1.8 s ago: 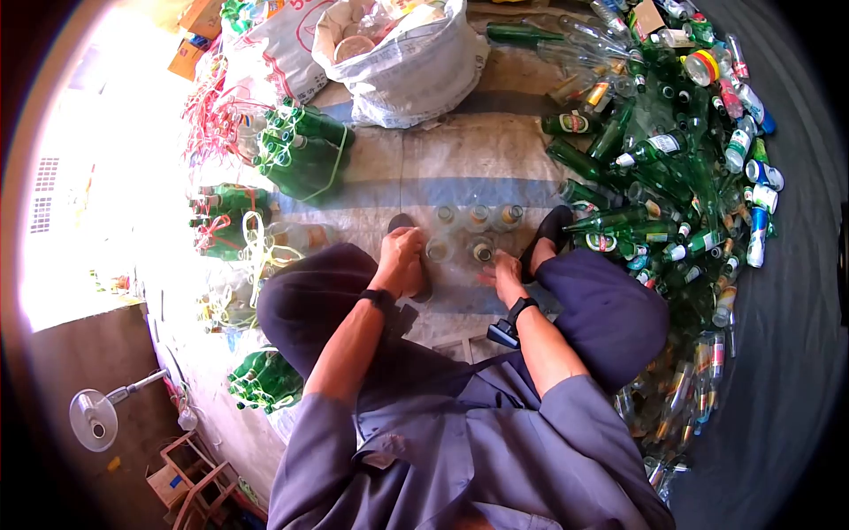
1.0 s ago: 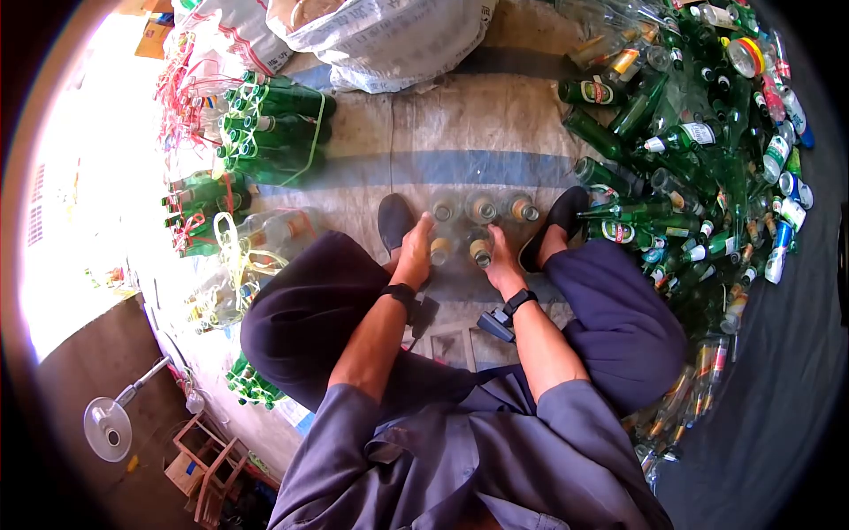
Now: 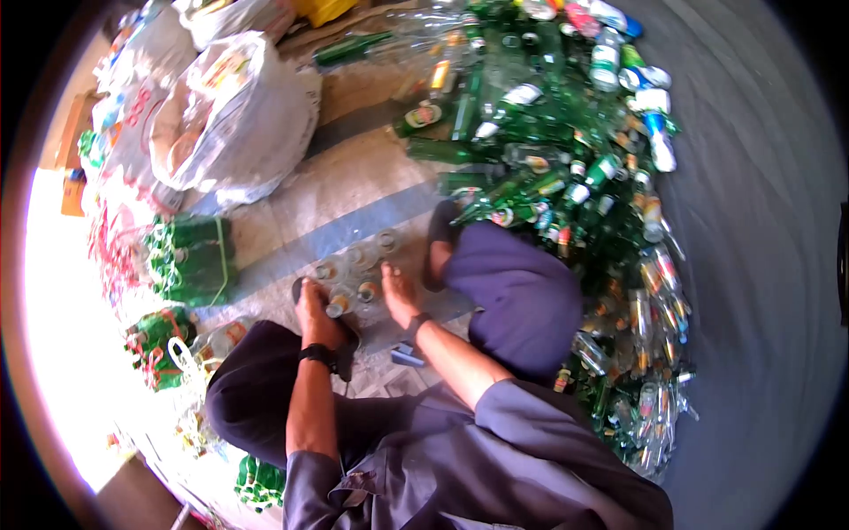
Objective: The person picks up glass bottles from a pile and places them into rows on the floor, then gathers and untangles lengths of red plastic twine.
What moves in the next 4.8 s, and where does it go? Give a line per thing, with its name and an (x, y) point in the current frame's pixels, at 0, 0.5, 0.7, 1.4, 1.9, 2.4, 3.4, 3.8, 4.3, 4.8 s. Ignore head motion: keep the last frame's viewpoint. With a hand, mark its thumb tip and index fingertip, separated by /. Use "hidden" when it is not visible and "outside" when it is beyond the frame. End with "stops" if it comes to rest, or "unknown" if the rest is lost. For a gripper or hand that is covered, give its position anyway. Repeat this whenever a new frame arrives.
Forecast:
clear glass bottle with gold neck label: (650, 272) (650, 272) (650, 272) (650, 272) (651, 284) (654, 287) (668, 262) (575, 236) (407, 286) (396, 273)
left hand: (312, 280)/(321, 287) (262, 259)/(276, 254) (248, 253)/(257, 238) (211, 282)/(223, 278) (218, 273)/(230, 269) (227, 270)/(238, 266) (234, 299)/(246, 296) (225, 312)/(238, 310) (221, 322)/(235, 321) (238, 312)/(250, 312)
right hand: (384, 259)/(388, 272) (370, 280)/(372, 286) (401, 303)/(383, 294) (663, 312)/(673, 312) (669, 313)/(671, 318) (670, 303)/(665, 311) (703, 279)/(707, 275) (631, 263)/(642, 249) (408, 276)/(414, 275) (389, 275)/(400, 266)

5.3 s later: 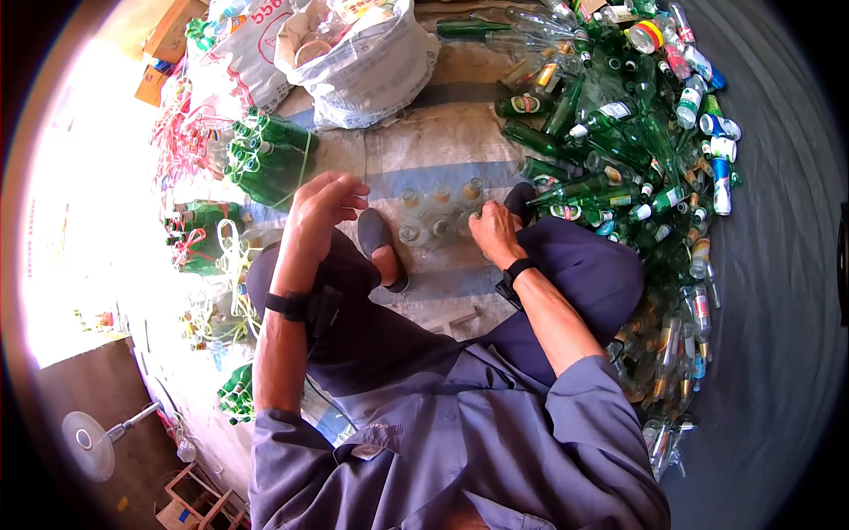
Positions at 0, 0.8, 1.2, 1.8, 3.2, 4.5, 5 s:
clear glass bottle: (671, 346) (671, 346) (667, 348) (662, 350) (673, 319) (443, 275) (415, 263)
left hand: (346, 174)/(355, 180) (377, 159)/(384, 165) (375, 163)/(380, 167) (375, 165)/(380, 168) (369, 175)/(377, 181) (341, 198)/(352, 205) (335, 201)/(348, 208)
right hand: (471, 212)/(483, 210) (569, 215)/(574, 209) (668, 327)/(674, 333) (645, 380)/(646, 387) (689, 337)/(695, 339) (436, 270)/(453, 267) (409, 262)/(421, 255)

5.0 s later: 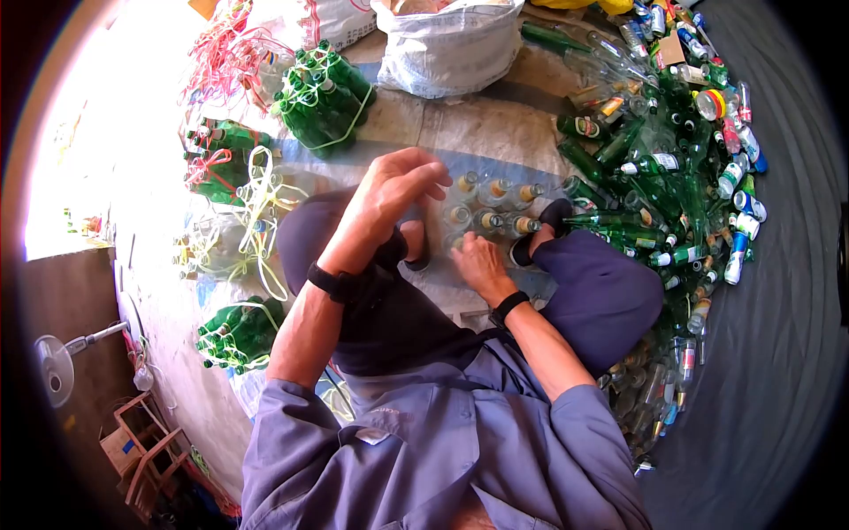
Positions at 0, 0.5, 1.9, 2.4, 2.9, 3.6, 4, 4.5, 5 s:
clear glass bottle with orange label: hidden hidden (652, 372) (652, 372) (650, 386) (657, 391) (666, 380) (694, 329) (639, 273)
left hand: (441, 163)/(445, 174) (452, 162)/(453, 171) (503, 163)/(498, 175) (500, 164)/(494, 174) (504, 168)/(501, 179) (503, 167)/(497, 175) (499, 169)/(493, 180) (483, 166)/(482, 175) (478, 164)/(478, 173)
right hand: (455, 245)/(468, 242) (456, 259)/(468, 245) (630, 373)/(628, 377) (627, 385)/(625, 387) (631, 391)/(632, 397) (648, 392)/(648, 398) (665, 385)/(667, 392) (707, 354)/(714, 351) (662, 291)/(671, 295)

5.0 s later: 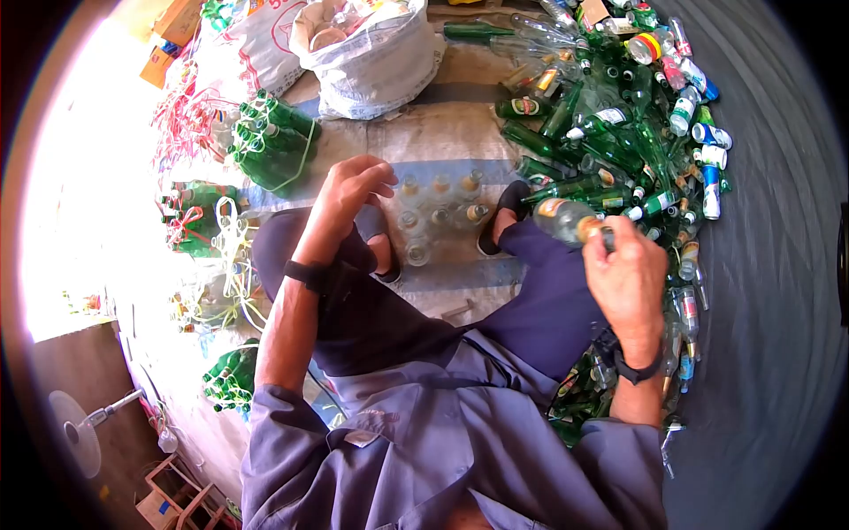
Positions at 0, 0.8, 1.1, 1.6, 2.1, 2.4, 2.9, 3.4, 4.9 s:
clear glass bottle with orange label: (570, 221) (443, 243) stops
clear glass bottle with pink label: hidden hidden hidden hidden (694, 315) (694, 315) (694, 315) (697, 318) (676, 319)
left hand: (386, 163)/(392, 171) (389, 166)/(393, 178) (398, 167)/(401, 177) (413, 166)/(415, 177) (427, 169)/(424, 182) (424, 168)/(422, 179) (411, 167)/(408, 177) (410, 167)/(407, 177) (406, 181)/(407, 190)
right hand: (598, 231)/(611, 233) (442, 237)/(453, 242) (440, 246)/(453, 244) (481, 248)/(493, 233) (666, 320)/(678, 317) (672, 377)/(680, 386) (692, 352)/(696, 359) (691, 350)/(692, 351) (672, 329)/(669, 335)

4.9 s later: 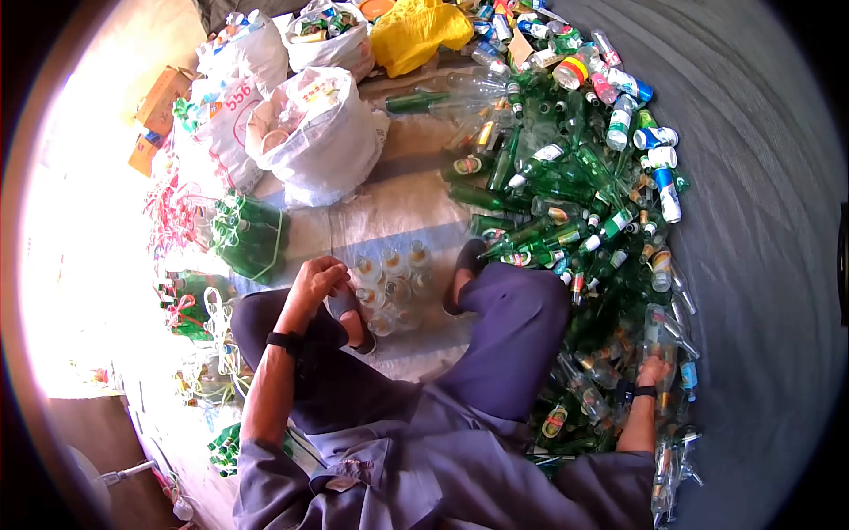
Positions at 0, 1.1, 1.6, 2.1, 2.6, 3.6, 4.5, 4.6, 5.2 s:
clear glass bottle with pink label: (655, 334) (526, 259) (424, 321) (424, 311) (425, 309) stops
left hand: (341, 264)/(346, 271) (338, 269)/(343, 274) (339, 272)/(343, 276) (334, 275)/(338, 280) (336, 275)/(339, 283) (377, 327)/(375, 317) (371, 324)/(378, 319) (370, 325)/(377, 320) (378, 319)/(373, 309)
right hand: (657, 344)/(656, 351) (569, 272)/(582, 277) (434, 313)/(449, 312) (425, 307)/(434, 308) (420, 303)/(438, 303) (423, 303)/(428, 312) (419, 297)/(423, 307) (419, 296)/(423, 306) (420, 302)/(434, 302)

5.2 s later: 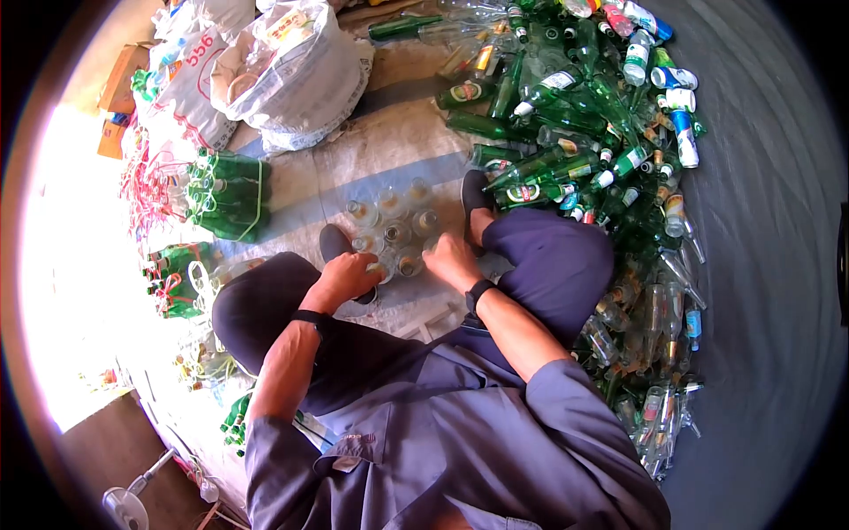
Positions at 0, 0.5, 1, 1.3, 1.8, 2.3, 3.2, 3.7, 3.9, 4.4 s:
red plastic twine: hidden hidden hidden hidden (331, 419) (331, 419) (347, 393) (344, 396) (347, 397) (315, 407)
left hand: (380, 271)/(373, 260) (374, 270)/(369, 262) (364, 269)/(355, 262) (285, 269)/(289, 252) (288, 355)/(294, 355) (350, 395)/(346, 395) (360, 390)/(358, 389) (367, 390)/(369, 392) (371, 390)/(374, 393) (337, 385)/(342, 386)
right hand: (426, 249)/(441, 247) (421, 247)/(432, 237) (423, 247)/(436, 246) (425, 243)/(439, 234) (418, 220)/(433, 219) (407, 201)/(415, 191) (408, 223)/(412, 223) (402, 232)/(408, 232) (398, 239)/(405, 239) (391, 242)/(398, 241)

